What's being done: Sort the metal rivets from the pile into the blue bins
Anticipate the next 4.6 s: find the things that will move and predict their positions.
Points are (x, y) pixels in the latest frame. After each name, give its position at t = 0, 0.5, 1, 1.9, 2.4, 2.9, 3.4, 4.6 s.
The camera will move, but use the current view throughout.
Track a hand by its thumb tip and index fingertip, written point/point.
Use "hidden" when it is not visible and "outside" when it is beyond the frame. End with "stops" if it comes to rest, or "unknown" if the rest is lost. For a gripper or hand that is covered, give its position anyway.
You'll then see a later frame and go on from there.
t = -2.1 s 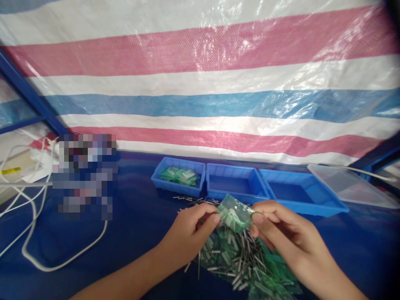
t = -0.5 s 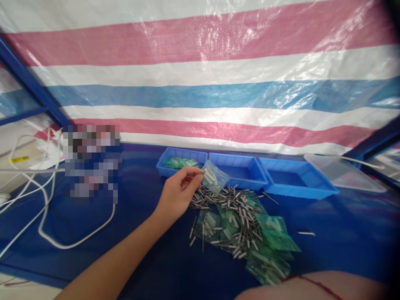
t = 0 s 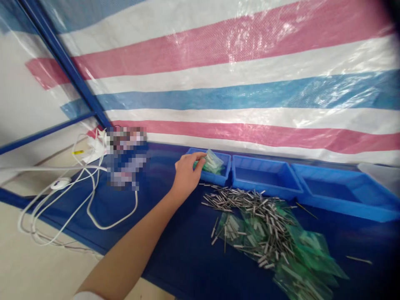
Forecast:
small green bag of rivets: (316, 253) (316, 253) (316, 253) (337, 250) (345, 245) (273, 199) (268, 197) (217, 162)
left hand: (203, 161)/(206, 156) (214, 170)/(214, 162) (243, 202)/(250, 198) (248, 205)/(255, 207) (278, 236)/(279, 220) (258, 204)/(255, 210) (253, 198)/(253, 201) (204, 162)/(200, 159)

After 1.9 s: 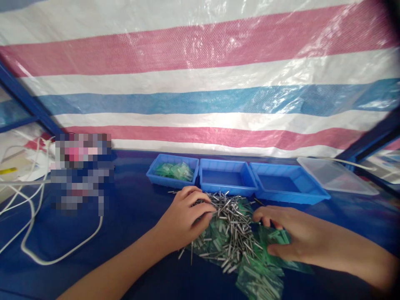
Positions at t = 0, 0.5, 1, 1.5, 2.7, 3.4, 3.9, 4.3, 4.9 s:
small green bag of rivets: (281, 247) (281, 246) (226, 208) (224, 205) (180, 172) stops
small green bag of rivets: (245, 208) (245, 208) (245, 208) (245, 208) (245, 208) (245, 208) (252, 210) (240, 220) (225, 208)
left hand: (211, 213)/(217, 214) (235, 244)/(236, 225) (218, 212)/(217, 218) (214, 206)/(215, 208) (171, 172)/(168, 168) (176, 176)/(176, 174) (180, 180)/(183, 171) (225, 223)/(229, 206) (215, 211)/(214, 219)
right hand: (275, 246)/(259, 227) (263, 234)/(265, 234) (238, 219)/(236, 220) (237, 213)/(242, 224) (253, 211)/(242, 208) (252, 216)/(245, 204) (262, 214)/(262, 204) (261, 216)/(265, 216) (240, 212)/(237, 218)

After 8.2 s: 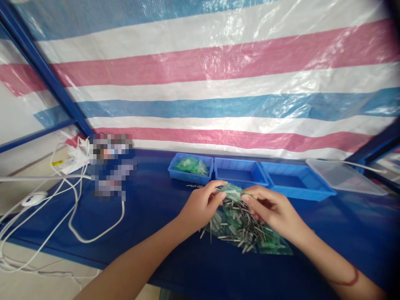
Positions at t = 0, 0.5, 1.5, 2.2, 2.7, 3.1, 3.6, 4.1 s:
small green bag of rivets: (233, 193) (230, 184) (199, 166) stops
small green bag of rivets: (274, 244) (274, 244) (274, 244) (271, 230) (263, 205) (245, 200) (241, 198) (193, 153)
left hand: (225, 195)/(229, 189) (219, 187)/(223, 178) (204, 174)/(205, 166) (250, 265)/(254, 222) (251, 241)/(247, 208) (235, 206)/(231, 214) (229, 193)/(232, 196) (185, 158)/(183, 152)
right hand: (244, 200)/(243, 202) (249, 198)/(248, 184) (271, 238)/(264, 214) (279, 250)/(266, 224) (268, 207)/(271, 212) (252, 195)/(255, 209) (253, 198)/(250, 198) (249, 206)/(247, 191)

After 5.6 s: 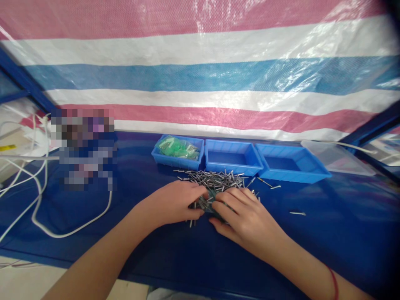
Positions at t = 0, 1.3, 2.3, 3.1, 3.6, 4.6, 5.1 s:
small green bag of rivets: (208, 203) (221, 180) (221, 180) (214, 170) (219, 176) (185, 146) (188, 146)
left hand: (201, 212)/(202, 206) (210, 181)/(208, 186) (209, 180)/(207, 184) (201, 172)/(203, 175) (208, 172)/(208, 181) (172, 142)/(175, 140) (186, 155)/(185, 141)
right hand: (213, 216)/(213, 211) (233, 186)/(232, 189) outside/(253, 291) (229, 176)/(230, 176) (234, 181)/(230, 178) (240, 185)/(236, 178) (225, 222)/(219, 203)

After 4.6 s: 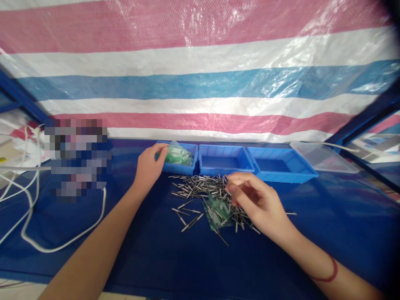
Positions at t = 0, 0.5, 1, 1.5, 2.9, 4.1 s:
small green bag of rivets: (219, 207) (217, 208) (213, 193) (215, 184) (167, 152) (167, 152)
small green bag of rivets: (218, 218) (218, 218) (218, 218) (218, 218) (218, 218) (216, 190)
left hand: (166, 149)/(169, 147) (180, 161)/(179, 147) (210, 199)/(215, 185) (205, 183)/(206, 187) (157, 151)/(158, 149) (207, 191)/(198, 199)
right hand: (231, 189)/(228, 182) (220, 227)/(213, 208) (225, 202)/(220, 203) (228, 189)/(227, 195) (232, 191)/(229, 181) (228, 189)/(228, 198)

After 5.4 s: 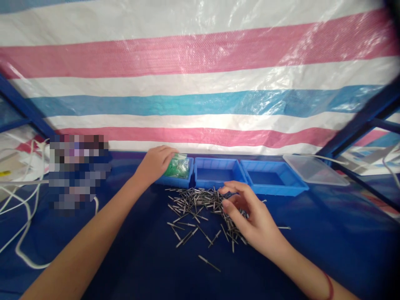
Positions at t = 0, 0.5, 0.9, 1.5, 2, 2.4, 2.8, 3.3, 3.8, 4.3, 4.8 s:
small green bag of rivets: hidden hidden (204, 201) (197, 201) (197, 201) (196, 201) (199, 198) (201, 195) (203, 192) (170, 156) (176, 164)
left hand: (173, 154)/(179, 154) (192, 188)/(198, 182) (200, 210)/(202, 205) (195, 208)/(199, 200) (194, 205)/(200, 199) (198, 206)/(200, 198) (192, 195)/(191, 198) (191, 195)/(192, 202) (186, 192)/(194, 190) (161, 156)/(165, 151) (166, 168)/(168, 159)
right hand: (226, 204)/(225, 188) (220, 216)/(213, 207) (210, 210)/(210, 208) (208, 202)/(207, 204) (207, 204)/(207, 204) (206, 201)/(206, 202) (210, 200)/(211, 203) (212, 194)/(212, 197) (218, 191)/(213, 192) (219, 192)/(218, 180) (224, 187)/(222, 181)

